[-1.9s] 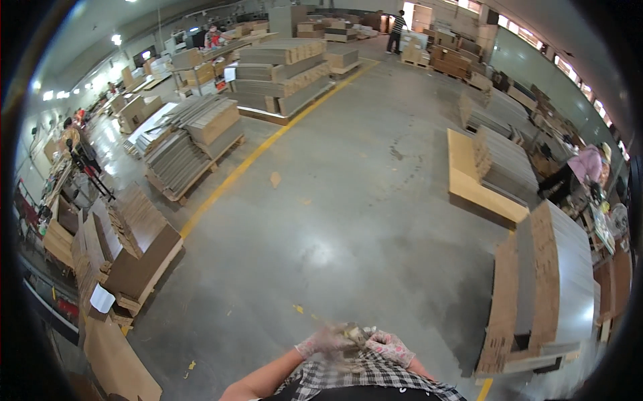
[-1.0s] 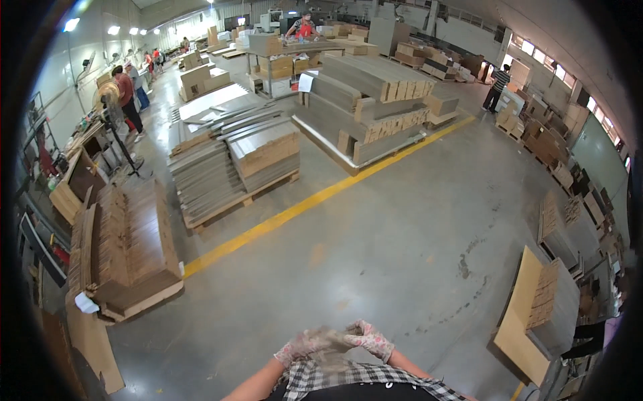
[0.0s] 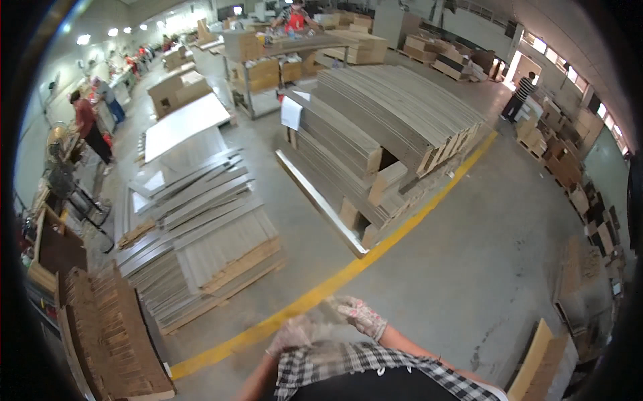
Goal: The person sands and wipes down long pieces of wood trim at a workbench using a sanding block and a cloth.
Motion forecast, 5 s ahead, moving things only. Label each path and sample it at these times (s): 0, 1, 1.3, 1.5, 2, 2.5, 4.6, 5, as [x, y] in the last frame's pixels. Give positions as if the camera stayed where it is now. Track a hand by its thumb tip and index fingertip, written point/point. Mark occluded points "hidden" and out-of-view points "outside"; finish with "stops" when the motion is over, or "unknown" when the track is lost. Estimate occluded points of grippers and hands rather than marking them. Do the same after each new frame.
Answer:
gray sanding block: [333, 305] [272, 118] [278, 114] [272, 124] [266, 120] [261, 122] [272, 93] [285, 107]
stained white cloth: [320, 329] [276, 151] [264, 180] [273, 211] [281, 218] hidden [262, 106] [251, 103]
left hand: [310, 330]/[314, 321] [274, 150]/[279, 150] [259, 177]/[260, 183] [275, 211]/[272, 217] [274, 216]/[273, 227] [255, 187]/[257, 192] [271, 103]/[271, 102] [259, 101]/[260, 103]
right hand: [336, 308]/[333, 299] [278, 118]/[271, 120] [278, 114]/[278, 116] [272, 122]/[271, 124] [267, 118]/[265, 121] [262, 121]/[262, 122] [270, 90]/[277, 96] [284, 104]/[289, 108]

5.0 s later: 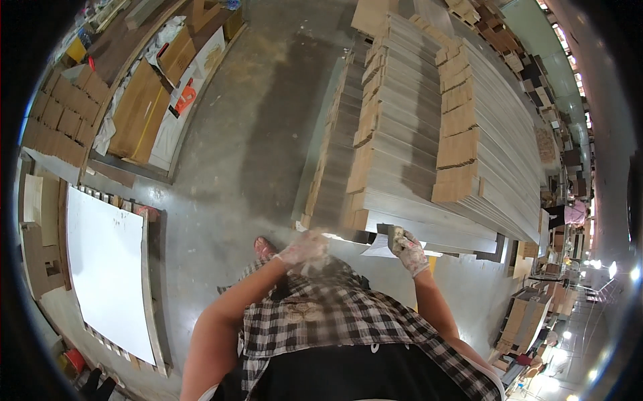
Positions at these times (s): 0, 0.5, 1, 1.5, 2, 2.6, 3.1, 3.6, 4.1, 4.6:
gray sanding block: [396, 238] [296, 201] [263, 89] [209, 23] outside outside outside [117, 24] [120, 21] [137, 2]
stained white cloth: [315, 263] [256, 225] [195, 102] [140, 35] outside [132, 22] stops
left hand: [325, 248]/[327, 247] [249, 221]/[253, 218] [194, 85]/[201, 84] [122, 33]/[128, 30] outside [137, 22]/[130, 23] [129, 26]/[122, 27] [140, 16]/[134, 17] [143, 18]/[135, 19] [141, 21]/[134, 23]
right hand: [398, 239]/[397, 230] [300, 202]/[294, 193] [269, 86]/[266, 83] [215, 17]/[211, 20] outside outside outside [116, 22]/[112, 31] [124, 17]/[116, 24] [140, 1]/[134, 3]

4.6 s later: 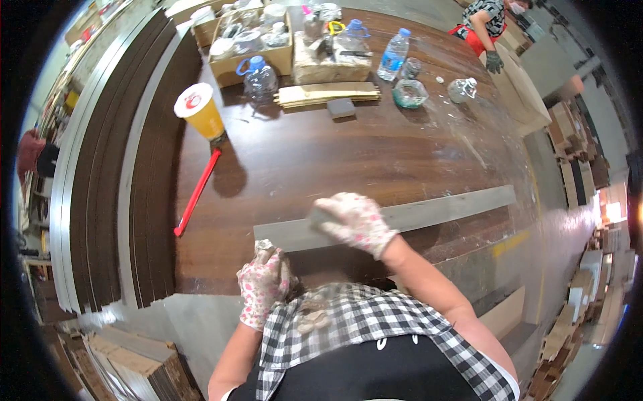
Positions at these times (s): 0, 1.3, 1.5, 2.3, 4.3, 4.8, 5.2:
gray sanding block: [323, 217] [461, 193] [512, 185] [491, 212] [437, 224] [516, 194] [519, 191]
stained white cloth: [273, 261] [343, 224] [341, 223] [334, 224] [273, 295] [358, 257] [361, 253]
bundle of long gray wood trim strips: [392, 219] [392, 219] [392, 219] [392, 219] [392, 219] [437, 210] [429, 212]
left hand: [283, 268]/[280, 252] [382, 241]/[378, 202] [378, 241]/[374, 202] [364, 241]/[363, 202] [267, 278]/[260, 277] [362, 242]/[360, 204] [357, 240]/[360, 210]
right hand: [324, 225]/[323, 205] [462, 198]/[464, 187] [509, 182]/[513, 181] [485, 216]/[498, 204] [432, 232]/[447, 212] [520, 193]/[527, 193] [524, 189]/[524, 184]

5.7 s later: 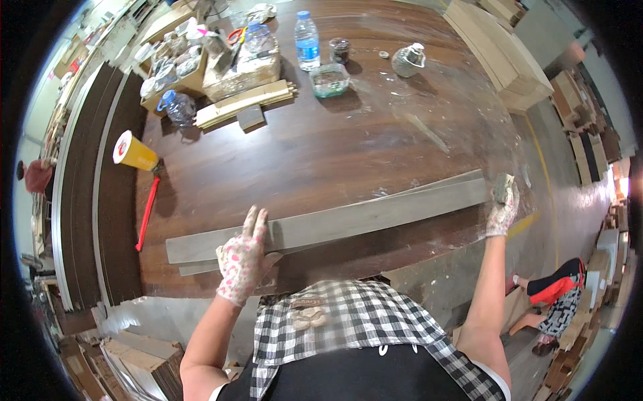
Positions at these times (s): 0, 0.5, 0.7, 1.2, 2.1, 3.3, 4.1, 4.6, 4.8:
gray sanding block: [502, 188] [334, 220] [259, 226] [199, 226] [202, 216] [201, 220] [197, 234] [166, 266] [162, 278]
stained white cloth: [267, 271] hidden hidden hidden hidden [179, 289] hidden hidden hidden
bundle of long gray wood trim strips: [339, 223] [332, 225] [316, 221] [295, 185] [258, 197] [289, 210] [335, 219] [333, 225] [338, 218]
left hand: [276, 255]/[263, 225] [281, 268]/[270, 245] [255, 276]/[247, 264] [253, 269]/[247, 256] [244, 259]/[247, 247] [190, 264]/[186, 245] [199, 280]/[185, 254] [235, 288]/[229, 275] [244, 284]/[238, 271]
right hand: [506, 186]/[509, 177] [338, 228]/[333, 202] [265, 236]/[254, 211] [198, 232]/[190, 212] [201, 219]/[193, 203] [202, 221]/[195, 205] [199, 234]/[196, 215] [173, 270]/[157, 256] [169, 278]/[154, 271]

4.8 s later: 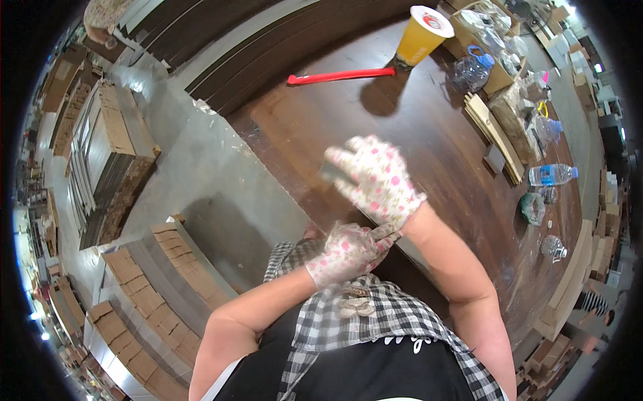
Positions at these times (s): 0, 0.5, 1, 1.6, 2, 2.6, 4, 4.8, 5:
gray sanding block: [338, 168] [361, 151] [399, 202] [461, 270] [481, 298] [510, 339] [484, 341] [330, 171] [385, 232]
stained white cloth: hidden hidden hidden hidden hidden hidden [391, 276] [304, 247] [291, 254]
bundle of long gray wood trim strips: [410, 246] [410, 249] [422, 270] [409, 255] [417, 262] [425, 271] [420, 257] [415, 255] [415, 255]
left hand: [381, 252]/[386, 237] [379, 251]/[392, 237] [372, 252]/[380, 246] [384, 250]/[389, 238] [418, 283]/[447, 254] [426, 286]/[454, 263] [426, 286]/[455, 263] [320, 250]/[326, 242] [313, 244]/[315, 236]
right hand: [344, 178]/[339, 153] [364, 161]/[367, 135] [403, 215]/[417, 192] [454, 273]/[467, 267] [476, 302]/[486, 295] [508, 333]/[509, 331] [478, 335]/[492, 340] [330, 188]/[350, 158] [375, 242]/[397, 221]

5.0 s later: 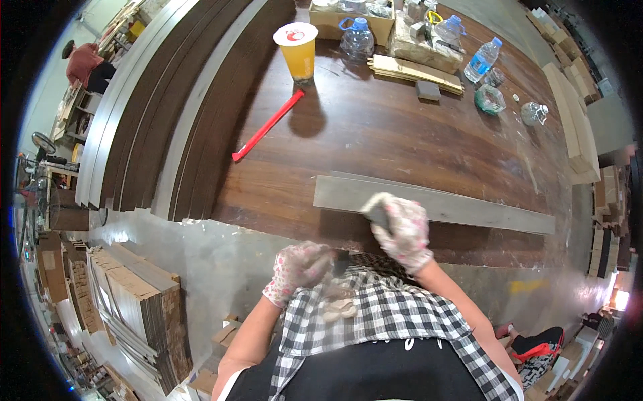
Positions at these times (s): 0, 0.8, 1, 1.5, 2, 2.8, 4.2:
gray sanding block: [377, 212] [541, 234] [560, 231] [470, 200] [434, 189] [559, 219] [550, 222]
stained white cloth: [327, 276] [411, 257] [448, 251] [453, 241] stops
bundle of long gray wood trim strips: [434, 207] [434, 207] [434, 207] [434, 207] [454, 219] [445, 218] [451, 222]
left hand: [333, 257]/[331, 250] [449, 234]/[451, 230] [476, 227]/[479, 220] [432, 226]/[438, 217] [422, 231]/[427, 225] [422, 224]/[446, 191] [426, 214]/[443, 192]
right hand: [377, 224]/[379, 198] [540, 232]/[551, 230] [556, 225]/[564, 226] [468, 211]/[471, 186] [436, 197]/[431, 174] [554, 221]/[564, 218] [545, 226]/[553, 217]

